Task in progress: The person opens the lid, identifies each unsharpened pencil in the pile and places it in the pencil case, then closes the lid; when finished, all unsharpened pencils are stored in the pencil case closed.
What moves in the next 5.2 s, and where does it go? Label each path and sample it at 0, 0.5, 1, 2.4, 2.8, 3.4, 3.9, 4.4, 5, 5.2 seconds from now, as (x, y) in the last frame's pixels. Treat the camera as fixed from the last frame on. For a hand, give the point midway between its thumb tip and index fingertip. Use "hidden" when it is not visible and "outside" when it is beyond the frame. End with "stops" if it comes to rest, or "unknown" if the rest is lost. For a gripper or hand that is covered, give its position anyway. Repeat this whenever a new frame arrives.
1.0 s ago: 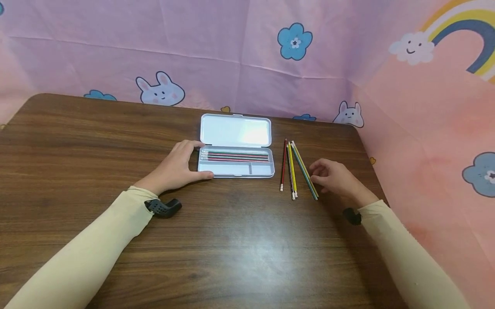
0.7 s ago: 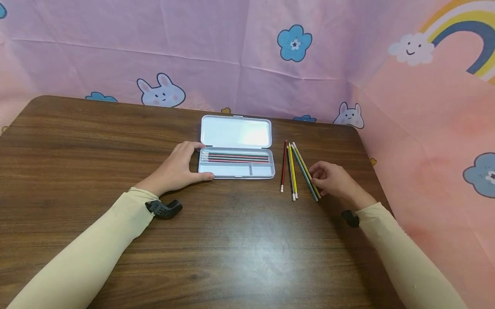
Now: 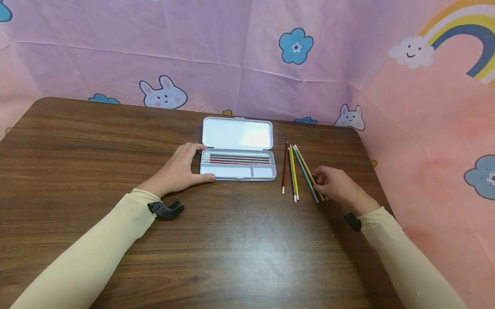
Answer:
yellow unsharpened pencil: (309, 173) (310, 172) (310, 171) (259, 148) (237, 157) (236, 160) stops
right hand: (305, 181) (306, 181) (310, 181) (267, 158) (246, 159) (243, 161) (258, 157) (303, 172) (299, 180) (300, 180)

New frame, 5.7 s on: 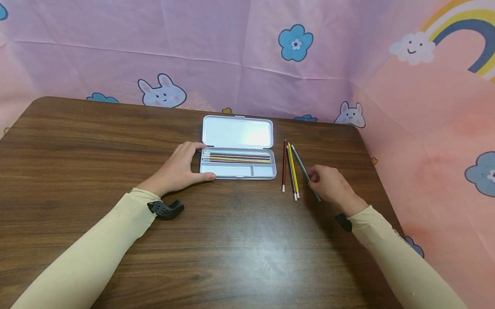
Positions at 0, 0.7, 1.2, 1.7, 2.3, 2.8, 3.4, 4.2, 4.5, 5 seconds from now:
green unsharpened pencil: (306, 173) (310, 168) (267, 147) (234, 151) (235, 154) stops
left hand: (203, 159) (203, 160) (202, 159) (202, 160) (203, 159) (203, 159) (203, 159) (190, 137) (194, 142) (191, 142)
right hand: (301, 179) (309, 179) (273, 161) (242, 154) (238, 155) (245, 152) (285, 141) (268, 147) (262, 149) (262, 150)

